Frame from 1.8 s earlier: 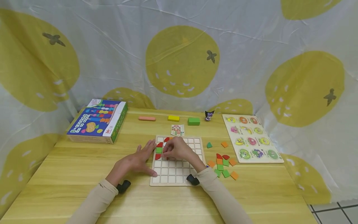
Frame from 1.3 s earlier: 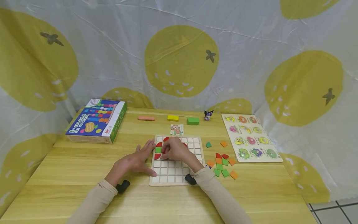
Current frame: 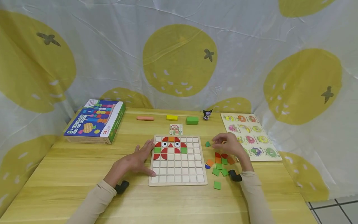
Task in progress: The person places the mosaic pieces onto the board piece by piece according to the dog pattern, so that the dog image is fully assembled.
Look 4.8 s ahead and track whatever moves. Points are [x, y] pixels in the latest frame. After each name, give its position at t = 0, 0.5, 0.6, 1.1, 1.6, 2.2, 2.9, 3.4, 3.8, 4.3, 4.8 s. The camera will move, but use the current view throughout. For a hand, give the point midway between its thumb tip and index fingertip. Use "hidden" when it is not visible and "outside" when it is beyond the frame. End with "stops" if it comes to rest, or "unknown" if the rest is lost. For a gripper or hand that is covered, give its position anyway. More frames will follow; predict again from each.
orange square tile: [223, 143] [223, 143] [223, 143] [221, 143] [191, 149] [171, 156] stops
red quarter-circle tile: [218, 155] [218, 155] [218, 155] [218, 155] [218, 155] [218, 155] [218, 155] [218, 155] [217, 154] [217, 155] [200, 153]
right hand: [208, 145] [220, 144] [221, 144] [219, 143] [189, 148] [168, 154] [172, 153] [213, 152] [214, 156] [213, 156] [196, 155]

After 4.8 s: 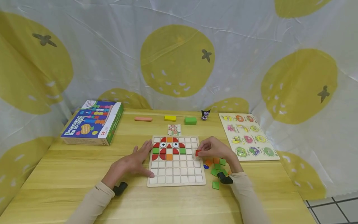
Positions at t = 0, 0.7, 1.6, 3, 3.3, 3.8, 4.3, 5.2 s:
red quarter-circle tile: [198, 153] [176, 156] stops
red quarter-circle tile: [223, 156] [223, 156] [223, 156] [223, 155] [222, 156] [222, 157] [216, 155] [185, 158]
right hand: [195, 155] [172, 155] [173, 156] [219, 156] [219, 156] [217, 157] [212, 157] [181, 160]

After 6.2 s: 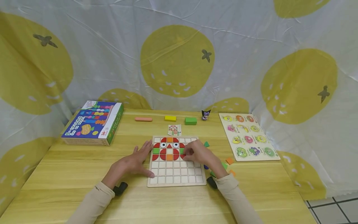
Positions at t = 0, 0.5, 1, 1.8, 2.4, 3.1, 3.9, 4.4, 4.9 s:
green square tile: [225, 166] [225, 166] [225, 166] [223, 168] [213, 161] [172, 163] stops
right hand: [179, 158] [190, 153] [213, 161] [219, 168] [208, 158] [168, 160] [165, 164] [167, 162] [205, 156]

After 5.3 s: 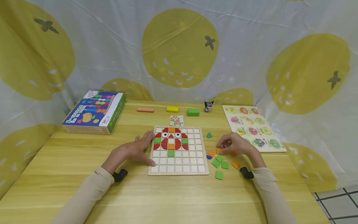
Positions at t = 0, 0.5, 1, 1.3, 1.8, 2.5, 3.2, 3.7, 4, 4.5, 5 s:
orange square tile: [219, 151] [219, 150] [191, 149] [180, 152] stops
orange square tile: [211, 153] [211, 153] [211, 153] [211, 153] [211, 153] [211, 153] [211, 152] [212, 153] [212, 152] [209, 149] [186, 152]
right hand: [216, 151] [216, 151] [189, 148] [176, 151] [175, 152] [190, 145] [208, 153] [209, 155] [209, 154] [204, 151] [181, 150]

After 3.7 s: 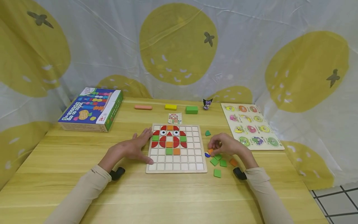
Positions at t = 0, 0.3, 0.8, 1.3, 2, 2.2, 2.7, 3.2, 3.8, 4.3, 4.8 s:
orange square tile: [210, 151] [210, 150] [208, 147] [184, 150] stops
teal quarter-circle tile: [208, 133] [208, 133] [208, 133] [208, 133] [208, 133] [208, 133] [208, 133] [208, 133] [208, 136] [209, 136] [198, 143]
right hand: [208, 153] [207, 153] [203, 149] [179, 148] [179, 151] [179, 151] [200, 132] [207, 134] [207, 139] [208, 138] [195, 145]

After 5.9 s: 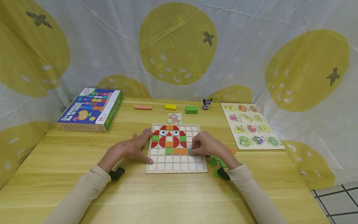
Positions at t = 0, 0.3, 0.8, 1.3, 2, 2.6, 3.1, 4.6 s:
small dark blue tile: [208, 156] [208, 156] [208, 156] [207, 154] [207, 155] [207, 155] hidden [197, 153]
right hand: [187, 153] [187, 152] [194, 150] [204, 156] [204, 156] [205, 158] [204, 158] [193, 152]

